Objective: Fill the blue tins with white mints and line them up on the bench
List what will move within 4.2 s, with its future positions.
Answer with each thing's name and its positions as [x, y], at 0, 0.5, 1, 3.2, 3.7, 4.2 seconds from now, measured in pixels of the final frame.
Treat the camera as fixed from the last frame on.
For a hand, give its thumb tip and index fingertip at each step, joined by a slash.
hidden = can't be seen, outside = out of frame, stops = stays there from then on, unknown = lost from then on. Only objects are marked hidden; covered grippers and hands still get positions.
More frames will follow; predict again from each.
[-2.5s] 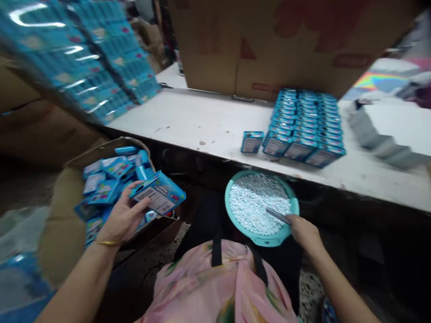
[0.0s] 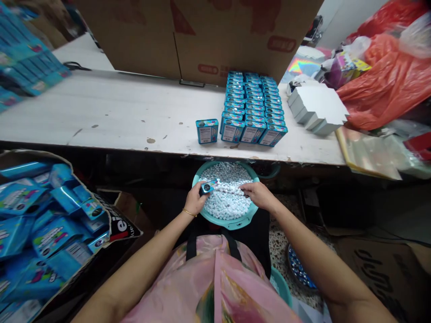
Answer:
metal scoop: [230, 189] [227, 189] [227, 197] [225, 188] [236, 190] [222, 197]
blue mint tin: [208, 187] [211, 190] [199, 184] [209, 187] [208, 188] [195, 186]
left hand: [208, 193]/[207, 183] [212, 196]/[212, 185] [201, 191]/[196, 182] [208, 194]/[207, 183] [206, 194]/[205, 183] [198, 191]/[193, 183]
right hand: [244, 192]/[238, 193] [243, 188]/[239, 189] [230, 197]/[226, 195] [240, 188]/[235, 191] [252, 190]/[246, 192] [230, 197]/[227, 195]

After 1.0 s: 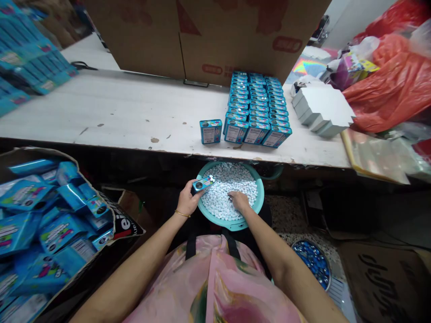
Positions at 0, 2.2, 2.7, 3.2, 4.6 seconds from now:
metal scoop: [230, 197] [228, 189] [239, 191] [225, 198] [247, 182]
blue mint tin: [203, 184] [213, 187] [211, 188] [199, 186] [217, 187]
left hand: [204, 191]/[199, 182] [211, 194]/[211, 184] [209, 195]/[208, 184] [201, 191]/[196, 183] [216, 194]/[214, 183]
right hand: [233, 198]/[229, 196] [243, 190]/[238, 192] [255, 192]/[249, 193] [233, 198]/[230, 196] [261, 189]/[255, 186]

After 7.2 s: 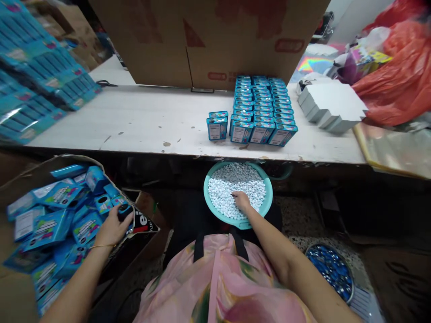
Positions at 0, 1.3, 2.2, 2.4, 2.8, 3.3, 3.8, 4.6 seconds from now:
metal scoop: [233, 195] [236, 199] [241, 185] [242, 188] [243, 193] [238, 190] [238, 184] [237, 198]
blue mint tin: [123, 211] [176, 197] [228, 187] [228, 186] [218, 183] [209, 179] [225, 185] [207, 180]
left hand: [130, 212]/[122, 206] [164, 193]/[165, 187] [231, 193]/[231, 183] [229, 191]/[229, 181] [220, 188]/[218, 179] [213, 184]/[207, 176] [225, 189]/[224, 180] [211, 185]/[205, 177]
right hand: [235, 197]/[231, 195] [244, 200]/[239, 200] [251, 184]/[246, 183] unknown

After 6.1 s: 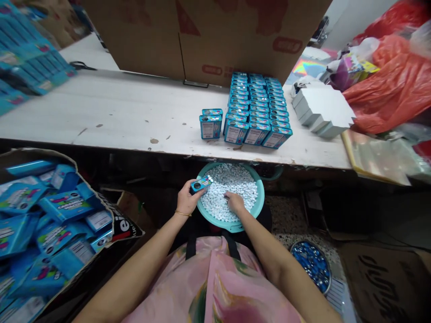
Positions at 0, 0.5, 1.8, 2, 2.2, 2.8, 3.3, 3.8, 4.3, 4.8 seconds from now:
metal scoop: [226, 196] [231, 191] [228, 200] [223, 198] [229, 196] [230, 192] [238, 193] [249, 195] [246, 200] [238, 207]
blue mint tin: [201, 185] [207, 187] [208, 187] [202, 184] [204, 184] [215, 190] [218, 189] [213, 189] [207, 139] [211, 134]
left hand: [205, 190]/[199, 181] [211, 191]/[206, 182] [210, 193]/[206, 183] [205, 190]/[200, 181] [207, 189]/[202, 181] [215, 197]/[214, 186] [210, 197]/[218, 186] [208, 194]/[210, 183] [208, 144]/[202, 133] [186, 151]/[175, 139]
right hand: [230, 200]/[226, 198] [245, 193]/[238, 193] [232, 200]/[227, 198] [234, 199]/[229, 197] [243, 198]/[237, 195] [243, 194]/[237, 194] [256, 196]/[247, 193] [263, 200]/[254, 195] [260, 205]/[252, 201] [249, 212]/[245, 207]

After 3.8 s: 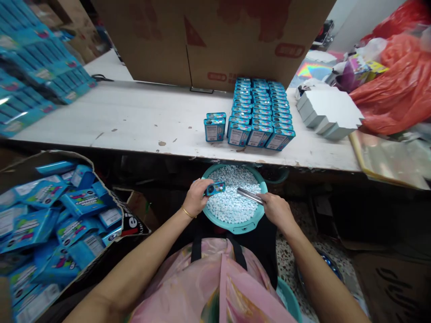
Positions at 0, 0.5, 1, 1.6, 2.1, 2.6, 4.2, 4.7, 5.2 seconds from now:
metal scoop: [251, 196] [248, 200] [241, 208] [233, 213] [239, 207] [228, 196] [232, 198] [233, 189] [231, 189]
blue mint tin: [215, 188] [210, 140] [214, 134] stops
blue mint tin: hidden hidden hidden [103, 249] [100, 230] [185, 205] [198, 186] [205, 185] [220, 190]
left hand: [210, 193]/[213, 182] [211, 145]/[205, 134] [190, 152]/[180, 140] [91, 250]/[81, 253] [86, 244]/[81, 221] [177, 202]/[178, 194] [199, 189]/[196, 181] [208, 191]/[205, 181] [218, 196]/[219, 184]
right hand: [265, 201]/[255, 196] [262, 205]/[254, 201] [251, 213]/[247, 208] [242, 217]/[240, 212] [248, 210]/[244, 207] [232, 200]/[228, 196] [236, 200]/[232, 199] [245, 192]/[239, 190] [243, 190]/[236, 189]

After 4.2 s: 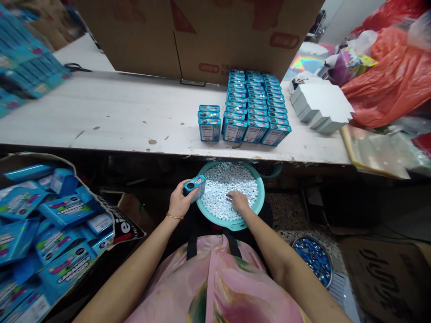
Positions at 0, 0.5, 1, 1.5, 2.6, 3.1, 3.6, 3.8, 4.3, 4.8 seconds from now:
metal scoop: [229, 196] [231, 188] [229, 189] [234, 197] [231, 187] [242, 192] [223, 196] [226, 189] [229, 189] [245, 194]
blue mint tin: [195, 187] [202, 185] [218, 189] [201, 186] [216, 188] [207, 185] [197, 183] [199, 185] [216, 190] [211, 191]
left hand: [196, 190]/[192, 181] [205, 191]/[201, 181] [216, 196]/[216, 184] [204, 193]/[200, 182] [213, 195]/[213, 183] [210, 192]/[206, 182] [200, 190]/[196, 181] [203, 191]/[198, 181] [216, 195]/[214, 184] [210, 197]/[210, 185]
right hand: [234, 198]/[230, 196] [243, 190]/[237, 189] [241, 189]/[235, 188] [246, 198]/[240, 197] [242, 188]/[237, 189] [256, 194]/[248, 194] [232, 196]/[228, 194] [240, 192]/[234, 189] [240, 189]/[236, 190] [260, 196]/[252, 194]

